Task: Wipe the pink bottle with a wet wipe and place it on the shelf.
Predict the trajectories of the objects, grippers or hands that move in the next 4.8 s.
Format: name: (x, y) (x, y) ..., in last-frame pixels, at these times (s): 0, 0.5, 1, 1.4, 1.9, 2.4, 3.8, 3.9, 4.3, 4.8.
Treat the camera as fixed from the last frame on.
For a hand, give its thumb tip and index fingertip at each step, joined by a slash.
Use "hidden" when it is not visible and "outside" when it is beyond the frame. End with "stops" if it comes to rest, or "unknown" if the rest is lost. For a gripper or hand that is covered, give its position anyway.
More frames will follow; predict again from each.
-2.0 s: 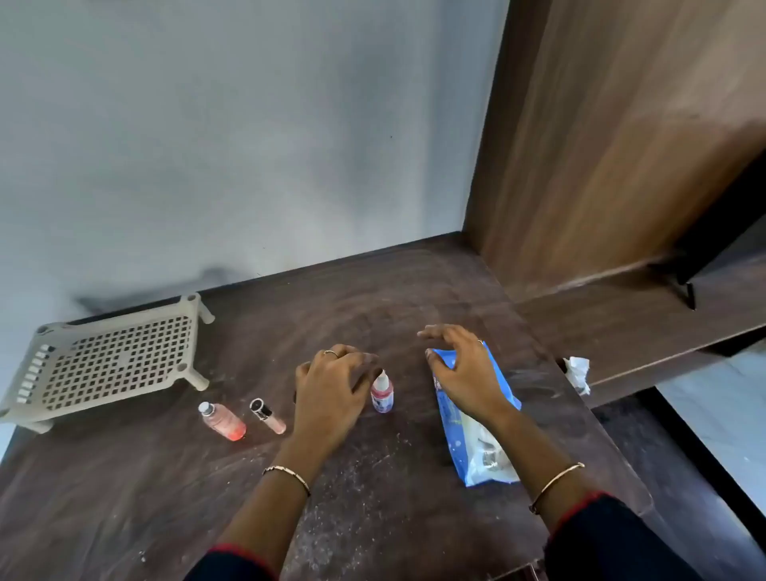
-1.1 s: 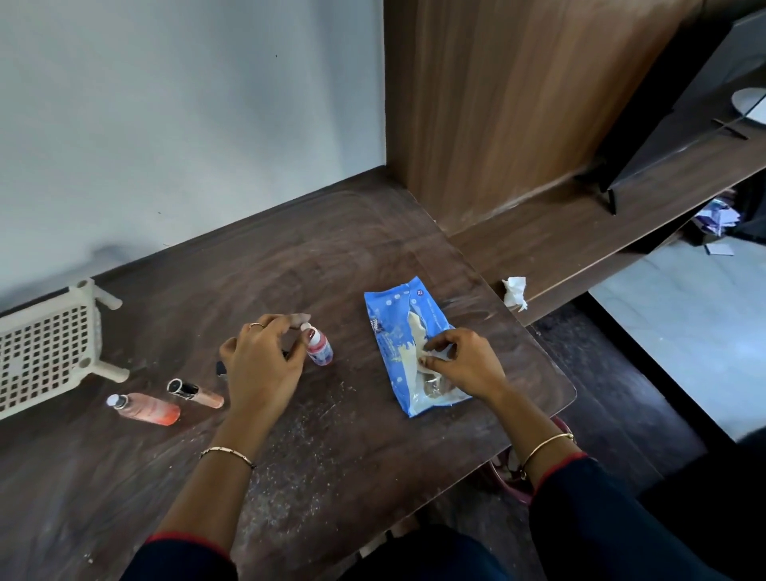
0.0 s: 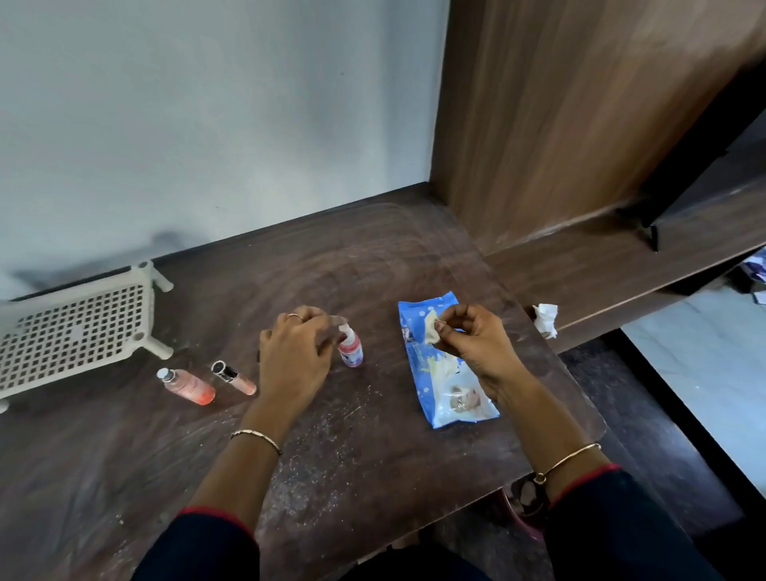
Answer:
pink bottle with white cap: (349, 346) (347, 350) (321, 401) (313, 423) (332, 444) (326, 460) (323, 478) (324, 477) (319, 465) (317, 465)
small white wet wipe: (432, 328) (378, 332) (359, 352) (295, 402) (318, 441) (333, 488) (311, 477) (314, 480) (322, 496) (327, 470)
left hand: (336, 333)/(344, 318) (338, 329)/(338, 318) (296, 372)/(298, 356) (293, 386)/(300, 373) (312, 404)/(318, 390) (318, 429)/(318, 412) (319, 441)/(318, 433) (321, 439)/(321, 430) (315, 436)/(316, 425) (301, 442)/(302, 419)
right hand: (434, 326)/(439, 322) (376, 332)/(380, 322) (359, 354)/(360, 341) (308, 404)/(300, 393) (338, 444)/(321, 432) (354, 483)/(335, 485) (334, 466)/(322, 467) (337, 468)/(323, 468) (344, 491)/(328, 494) (346, 460)/(333, 458)

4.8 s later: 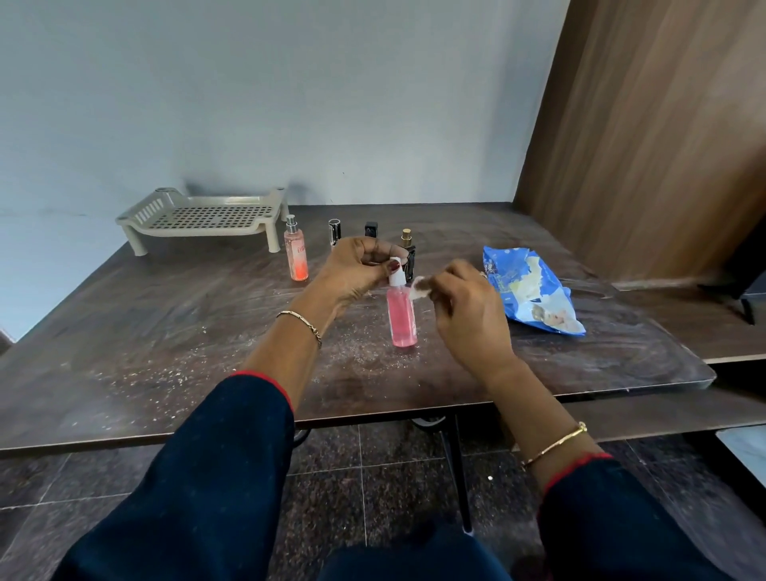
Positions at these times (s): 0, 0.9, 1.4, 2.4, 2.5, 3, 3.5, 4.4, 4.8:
pink bottle with white cap: (401, 309) (397, 308) (390, 312) (383, 311) (379, 310) (373, 309) (372, 311) (364, 317) (359, 313)
small white wet wipe: (419, 289) (396, 348) (394, 295) (400, 357) (406, 333) (368, 315) (386, 356) (371, 300) (379, 337)
left hand: (398, 269)/(401, 257) (402, 270)/(403, 260) (396, 272)/(390, 256) (380, 273)/(382, 256) (372, 274)/(375, 257) (374, 272)/(374, 257) (368, 275)/(370, 258) (367, 272)/(366, 261) (361, 272)/(356, 260)
right hand: (435, 293)/(424, 288) (413, 351)/(398, 345) (409, 299)/(393, 287) (413, 351)/(395, 348) (417, 326)/(401, 324) (386, 336)/(369, 317) (401, 352)/(386, 350) (384, 307)/(370, 294) (385, 345)/(382, 343)

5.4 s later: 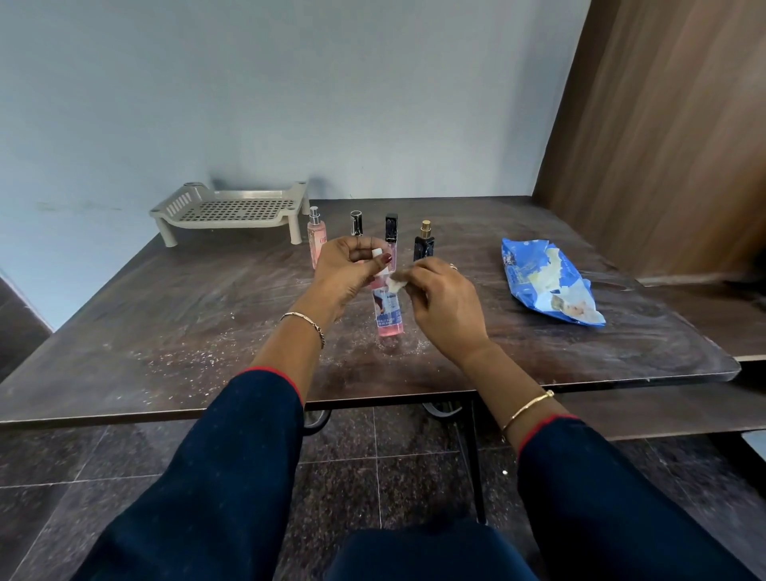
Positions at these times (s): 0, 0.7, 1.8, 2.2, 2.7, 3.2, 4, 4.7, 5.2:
pink bottle with white cap: (387, 303) (387, 299) (386, 296) (382, 301) (373, 307) (373, 301) (367, 304) (363, 305) (355, 303)
small white wet wipe: (396, 283) (393, 325) (387, 328) (411, 312) (369, 299) (376, 347) (370, 296) (374, 289) (366, 341)
left hand: (392, 259)/(390, 250) (393, 260)/(391, 249) (391, 260)/(392, 250) (390, 263)/(394, 244) (381, 263)/(381, 247) (379, 264)/(381, 249) (374, 261)/(376, 247) (369, 263)/(378, 248) (361, 263)/(362, 246)
right hand: (407, 287)/(397, 278) (405, 327)/(394, 322) (403, 330)/(386, 328) (430, 313)/(412, 308) (385, 312)/(370, 297) (394, 346)/(376, 340) (379, 300)/(373, 296) (382, 292)/(372, 286) (377, 340)/(369, 334)

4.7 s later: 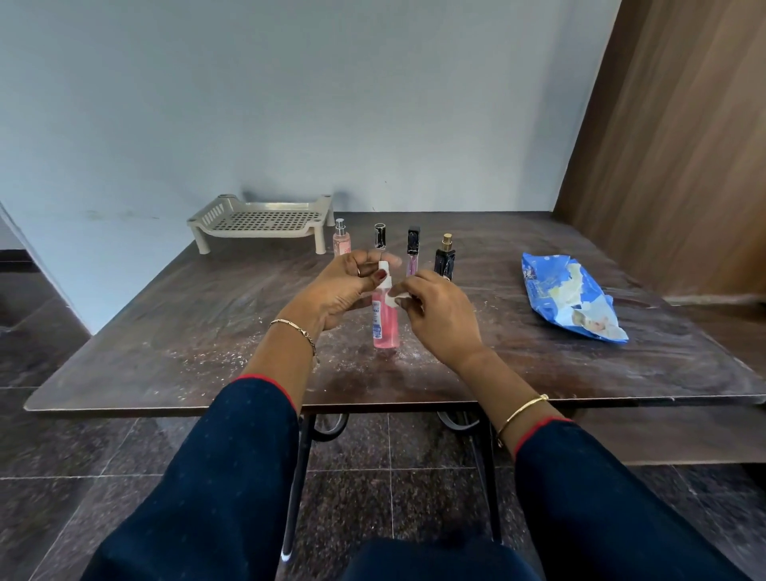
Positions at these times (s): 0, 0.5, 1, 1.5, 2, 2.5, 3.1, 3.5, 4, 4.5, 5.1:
pink bottle with white cap: (384, 314) (377, 312) (388, 312) (385, 310) (379, 306) (382, 309) (384, 313) (373, 315) (367, 320) (397, 318) (388, 316)
small white wet wipe: (396, 298) (386, 349) (396, 304) (392, 332) (392, 338) (391, 343) (391, 300) (388, 295) (382, 306) (417, 291) (408, 325)
left hand: (392, 273)/(400, 259) (384, 274)/(385, 257) (390, 276)/(391, 260) (392, 276)/(394, 258) (388, 274)/(388, 257) (385, 274)/(385, 257) (387, 280)/(388, 262) (370, 284)/(375, 263) (376, 279)/(370, 266) (395, 284)/(405, 268) (388, 284)/(394, 265)
right hand: (403, 302)/(394, 295) (397, 348)/(390, 342) (403, 311)/(397, 305) (400, 329)/(394, 325) (391, 343)/(381, 332) (402, 342)/(393, 335) (401, 313)/(394, 301) (396, 294)/(384, 285) (384, 309)/(375, 299) (414, 293)/(408, 285) (411, 326)/(404, 320)

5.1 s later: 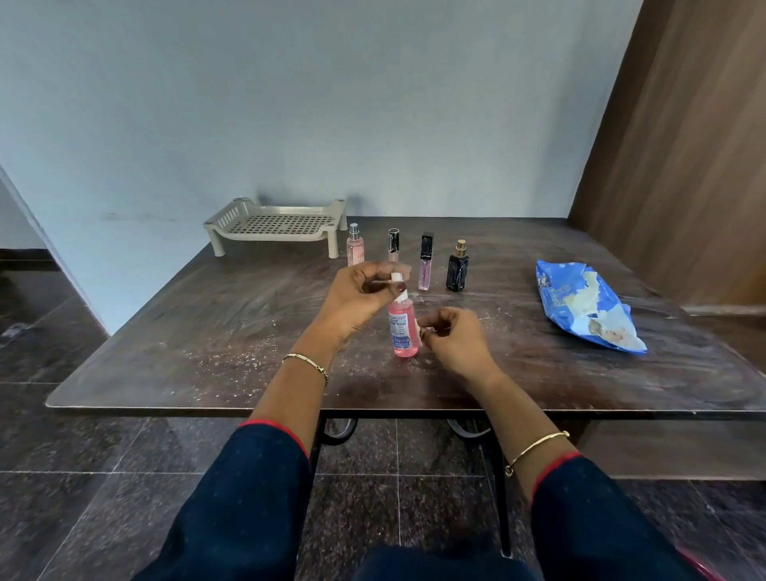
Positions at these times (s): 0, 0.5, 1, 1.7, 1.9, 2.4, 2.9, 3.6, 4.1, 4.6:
pink bottle with white cap: (402, 322) (398, 317) (408, 314) (417, 320) (412, 318) (419, 320) (433, 318) (452, 311) (436, 325) (438, 321)
small white wet wipe: (421, 331) (415, 335) (417, 340) (431, 308) (430, 320) (429, 352) (429, 328) (448, 345) (441, 306) (438, 316)
left hand: (402, 290)/(409, 271) (399, 285)/(403, 268) (413, 281)/(404, 266) (426, 283)/(413, 274) (422, 286)/(410, 275) (406, 276)/(408, 273) (438, 275)/(426, 270) (466, 269)/(444, 274) (441, 268)/(418, 273) (442, 270)/(444, 272)
right hand: (425, 332)/(417, 326) (420, 338)/(421, 339) (422, 346)/(421, 342) (436, 318)/(430, 306) (421, 337)/(413, 330) (439, 351)/(431, 346) (442, 336)/(439, 328) (459, 355)/(453, 348) (455, 313)/(444, 303) (449, 321)/(440, 311)

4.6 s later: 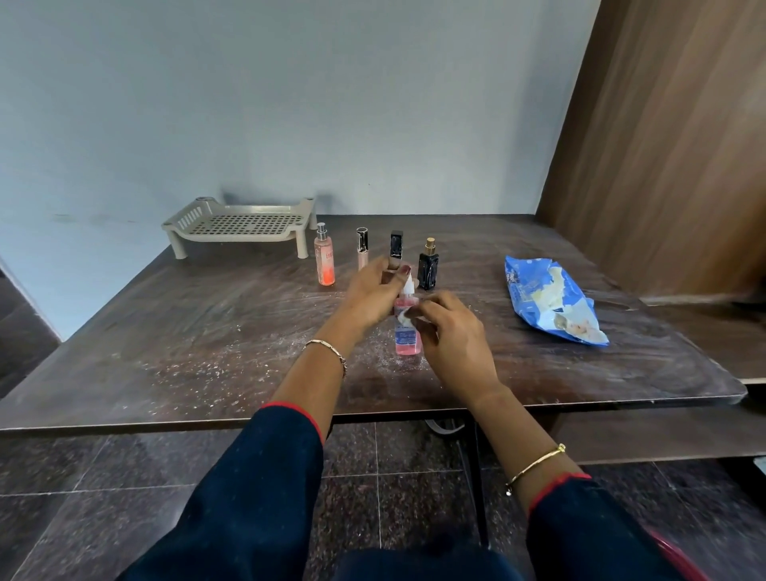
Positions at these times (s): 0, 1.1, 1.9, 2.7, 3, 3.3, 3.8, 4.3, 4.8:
pink bottle with white cap: (407, 321) (402, 310) (404, 317) (409, 325) (413, 334) (408, 301) (401, 289) (407, 285) (399, 291)
small white wet wipe: (407, 316) hidden hidden (421, 304) (415, 309) (408, 321) (429, 313) (441, 308) (443, 305)
left hand: (410, 269)/(412, 271) (419, 281)/(399, 276) (413, 279)/(392, 278) (401, 285)/(397, 283) (385, 295)/(392, 291) (374, 282)/(377, 278) (370, 271)/(365, 268) (375, 259)/(370, 256) (367, 277)/(361, 278)
right hand: (418, 321)/(409, 311) (418, 341)/(405, 336) (421, 369)/(409, 361) (427, 307)/(412, 300) (418, 313)/(410, 303) (416, 325)/(413, 306) (429, 321)/(431, 308) (434, 304)/(441, 303) (429, 310)/(437, 289)

